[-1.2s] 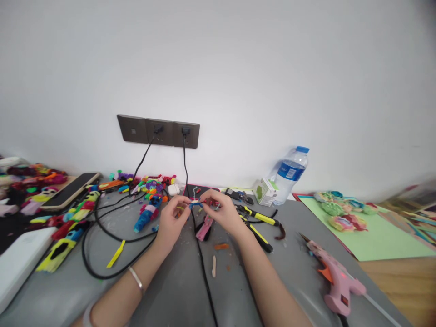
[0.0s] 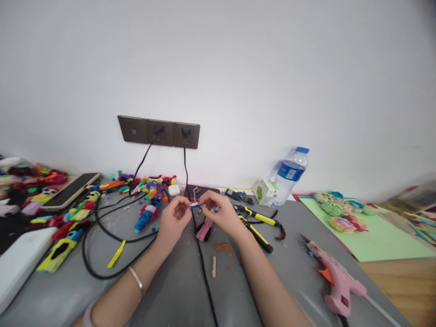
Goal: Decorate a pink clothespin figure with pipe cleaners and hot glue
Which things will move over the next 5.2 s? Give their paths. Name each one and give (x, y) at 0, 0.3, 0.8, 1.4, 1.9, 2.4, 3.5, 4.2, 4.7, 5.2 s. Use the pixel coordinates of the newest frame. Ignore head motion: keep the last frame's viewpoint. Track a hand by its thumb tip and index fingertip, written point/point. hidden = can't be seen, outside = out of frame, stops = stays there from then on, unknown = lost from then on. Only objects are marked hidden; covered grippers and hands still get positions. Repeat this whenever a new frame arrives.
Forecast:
right hand: (204, 207)/(200, 206) (204, 206)/(201, 204) (215, 196)/(209, 192) (217, 191)/(209, 186) (211, 195)/(210, 198) (209, 197)/(206, 193) (204, 203)/(203, 202) stops

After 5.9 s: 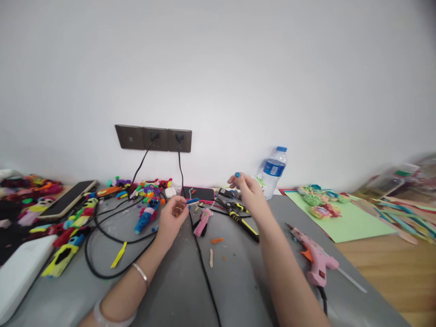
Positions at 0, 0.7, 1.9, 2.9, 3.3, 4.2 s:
pink hot glue gun: (315, 254) (314, 253) (232, 200) (222, 209) stops
right hand: (235, 174)/(230, 185) (305, 259)/(326, 285) (235, 211)/(228, 220) (220, 218)/(225, 233) (220, 217)/(223, 230) (223, 216)/(224, 228)

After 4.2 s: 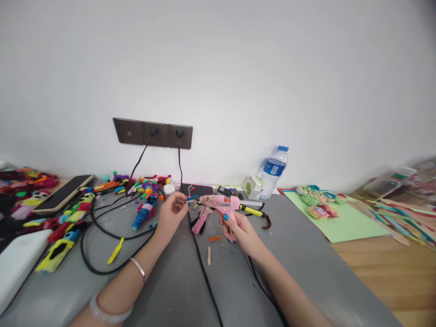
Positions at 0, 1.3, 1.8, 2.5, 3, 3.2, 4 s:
pink hot glue gun: (224, 205) (239, 196) (292, 221) (309, 250) stops
short orange craft stick piece: (215, 238) (215, 238) (215, 238) (215, 238) (215, 238) (212, 236) (207, 195)
right hand: (222, 214)/(223, 226) (242, 204)/(225, 210) (298, 221)/(284, 240) (306, 269)/(311, 268) (228, 237)/(222, 240) (219, 237)/(213, 240) (208, 196)/(208, 197)

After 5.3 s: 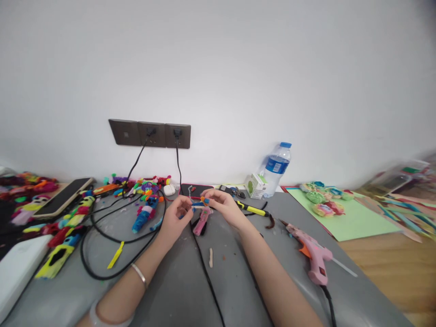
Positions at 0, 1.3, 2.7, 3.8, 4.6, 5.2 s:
blue craft stick assembly: (198, 205) (191, 198) (198, 208) (197, 207) stops
short orange craft stick piece: (202, 199) hidden (217, 228) stops
short plain wooden stick piece: (211, 258) (209, 254) (199, 206) (198, 206) (197, 206) (195, 205)
left hand: (194, 210)/(191, 207) (188, 205)/(183, 201) (197, 212)/(193, 207) stops
right hand: (205, 200)/(206, 201) (217, 251)/(212, 254) (204, 207)/(203, 208) (201, 207)/(202, 208) stops

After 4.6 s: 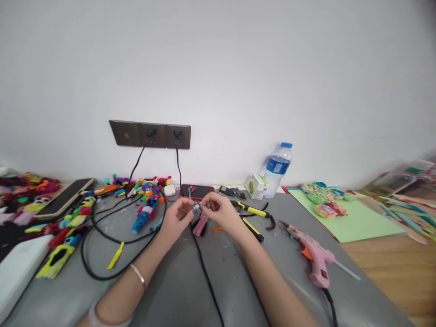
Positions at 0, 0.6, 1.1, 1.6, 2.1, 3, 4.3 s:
right hand: (203, 208)/(202, 208) (201, 208)/(199, 209) (202, 206)/(199, 197) (203, 207)/(200, 203) (202, 207)/(201, 204) stops

